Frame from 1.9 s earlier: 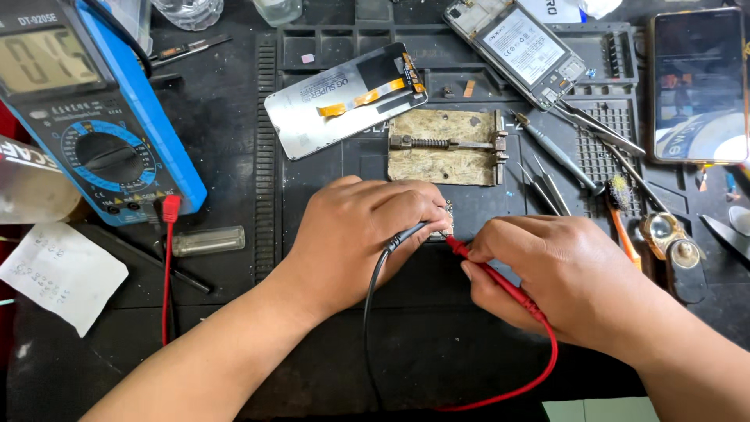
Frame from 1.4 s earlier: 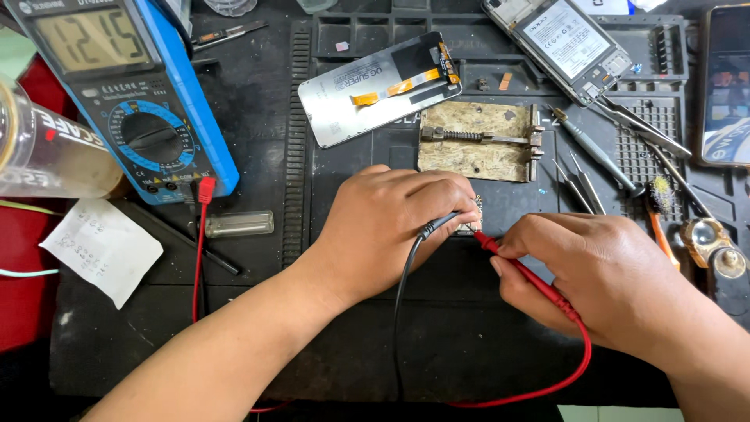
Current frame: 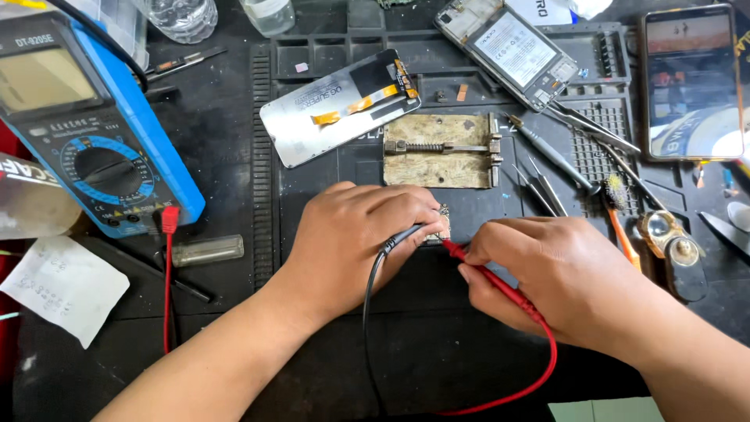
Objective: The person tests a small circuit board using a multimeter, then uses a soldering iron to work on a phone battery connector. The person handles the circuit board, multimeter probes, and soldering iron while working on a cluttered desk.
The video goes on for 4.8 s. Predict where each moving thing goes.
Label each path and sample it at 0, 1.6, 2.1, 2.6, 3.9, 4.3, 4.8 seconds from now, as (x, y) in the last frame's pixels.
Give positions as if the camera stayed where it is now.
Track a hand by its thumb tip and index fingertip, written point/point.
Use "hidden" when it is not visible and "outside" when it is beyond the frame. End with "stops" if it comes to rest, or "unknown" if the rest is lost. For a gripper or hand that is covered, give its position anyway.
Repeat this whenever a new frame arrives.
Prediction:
red multimeter probe: (492, 279) (498, 245) (512, 262) (498, 275) stops
black multimeter probe: (404, 236) (414, 221) (408, 221) (409, 230) (404, 226) (411, 227) (412, 228)
right hand: (473, 274)/(482, 272) (479, 252)/(481, 240) (487, 257)/(493, 249) (476, 272)/(486, 265) stops

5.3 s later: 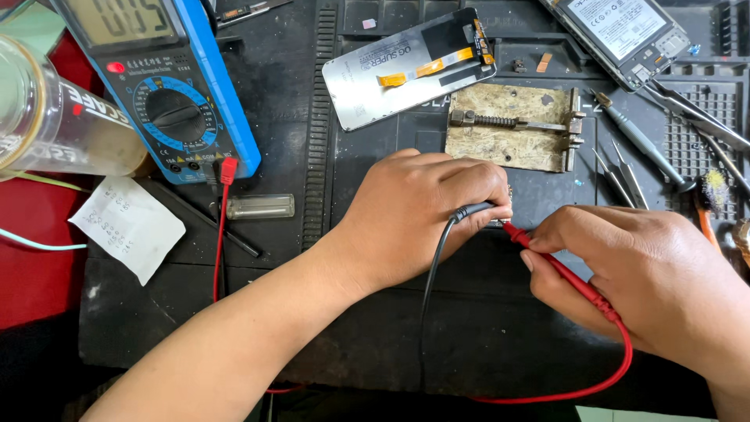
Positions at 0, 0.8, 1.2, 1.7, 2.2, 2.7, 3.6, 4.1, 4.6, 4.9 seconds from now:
red multimeter probe: (561, 270) (562, 263) (583, 240) (581, 246) (584, 249) (579, 251) stops
black multimeter probe: (473, 209) (386, 205) (383, 200) (389, 206) (404, 184) (414, 183) (412, 177) (406, 181) (416, 190) (415, 191)
left hand: (504, 216)/(497, 213) (428, 222)/(417, 215) (419, 229)/(413, 214) (428, 229)/(416, 214) (438, 200)/(428, 189) (439, 197)/(438, 186) (443, 191)/(435, 187) (440, 195)/(432, 185) (436, 194)/(437, 193) (432, 195)/(438, 192)
right hand: (534, 263)/(547, 256) (535, 259)/(545, 258) (545, 241)/(562, 239) (541, 245)/(557, 243) stops

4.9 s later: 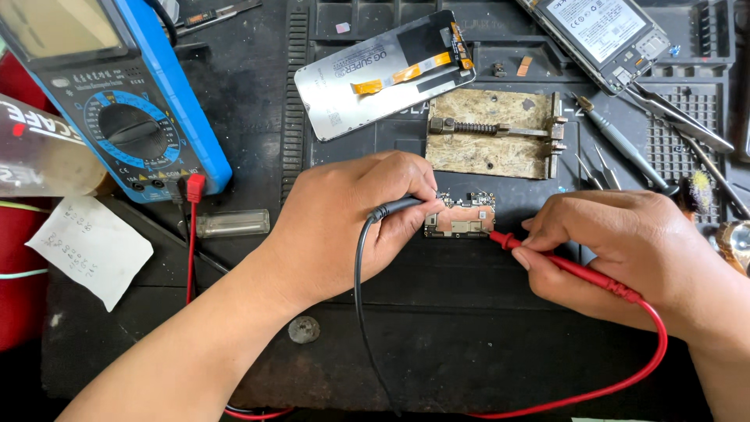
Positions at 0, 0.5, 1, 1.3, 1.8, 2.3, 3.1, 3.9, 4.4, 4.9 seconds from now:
black multimeter probe: (400, 205) (390, 201) (394, 200) (393, 200) (394, 200) (394, 199) (399, 200) (405, 206) (407, 215) (412, 216)
left hand: (418, 208)/(424, 206) (420, 208)/(414, 204) (423, 208)/(418, 207) (426, 212)/(418, 204) (421, 211)/(418, 207) (415, 210)/(415, 207) (420, 213)/(422, 206) (426, 216)/(427, 208) (431, 221)/(428, 213) (436, 220)/(422, 215)
right hand: (524, 260)/(540, 257) (525, 260)/(542, 261) (525, 262)/(543, 263) (527, 260)/(542, 263) (525, 261)/(541, 264) (554, 251)/(538, 242) (521, 263)/(538, 264) (520, 264)/(537, 263) (519, 263)/(537, 259) (531, 271)/(541, 256)

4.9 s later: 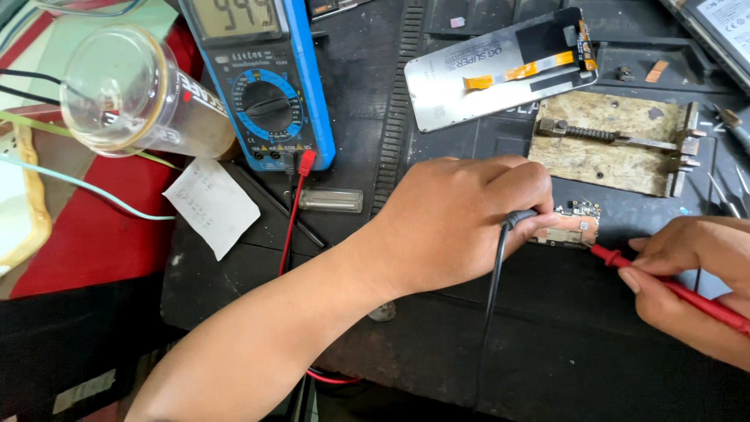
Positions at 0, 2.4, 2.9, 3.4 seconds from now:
red multimeter probe: (680, 291) hidden (596, 215) (599, 222)
left hand: (547, 223)/(533, 216) (540, 226)/(536, 212) (545, 238)/(538, 221) (542, 234)/(538, 219)

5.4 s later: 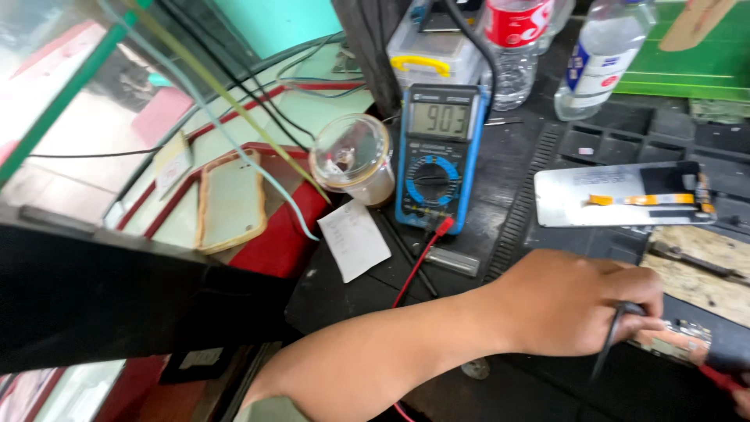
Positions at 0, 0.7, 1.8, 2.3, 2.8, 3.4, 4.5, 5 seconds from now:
red multimeter probe: (722, 380) outside outside (451, 273) (434, 273) stops
black multimeter probe: (630, 308) (667, 369) outside (429, 246) (425, 256) stops
multimeter rotary dial: (431, 181) (431, 181) (431, 181) (431, 181) (440, 187) (435, 172) (442, 172) (448, 178)
left hand: (643, 326)/(646, 321) (706, 380)/(733, 411) outside (451, 282)/(434, 263) (425, 236)/(418, 222) (432, 187)/(427, 225) (442, 204)/(422, 201) (696, 289)/(649, 269)
right hand: (721, 387)/(729, 415) outside unknown

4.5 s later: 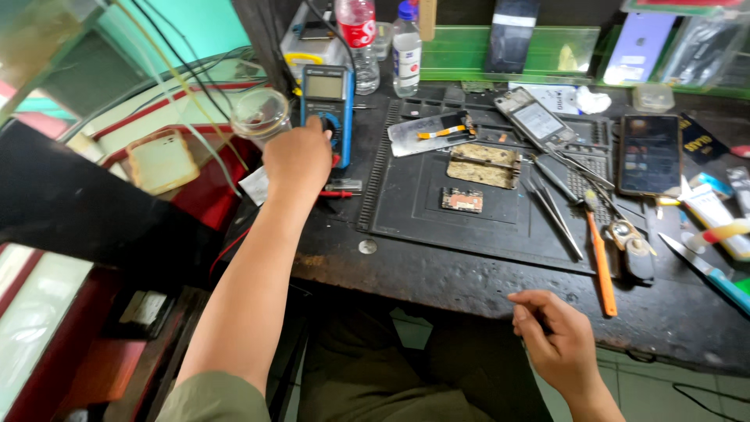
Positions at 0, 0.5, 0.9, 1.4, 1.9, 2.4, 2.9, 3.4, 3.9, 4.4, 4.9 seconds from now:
small phone circuit board: (462, 200) (462, 200) (464, 199) (465, 169) (471, 157) (478, 146) (483, 151) (483, 150) (482, 164) stops
left hand: (329, 142)/(317, 144) (455, 156)/(441, 158) (443, 214)/(444, 187) (459, 177)/(459, 152) (479, 156)/(480, 130) (473, 150)/(441, 80) (500, 165)/(481, 103) (490, 155)/(483, 106) (481, 168)/(492, 130) stops
right hand: (523, 316)/(513, 310) (490, 202)/(504, 188) (481, 207)/(490, 191) (489, 189)/(503, 167) (470, 164)/(468, 163) (497, 143)/(491, 160) (494, 174)/(491, 176) (495, 175)/(486, 172) (529, 167)/(493, 169) (506, 171)/(494, 174) (503, 171)/(498, 176)

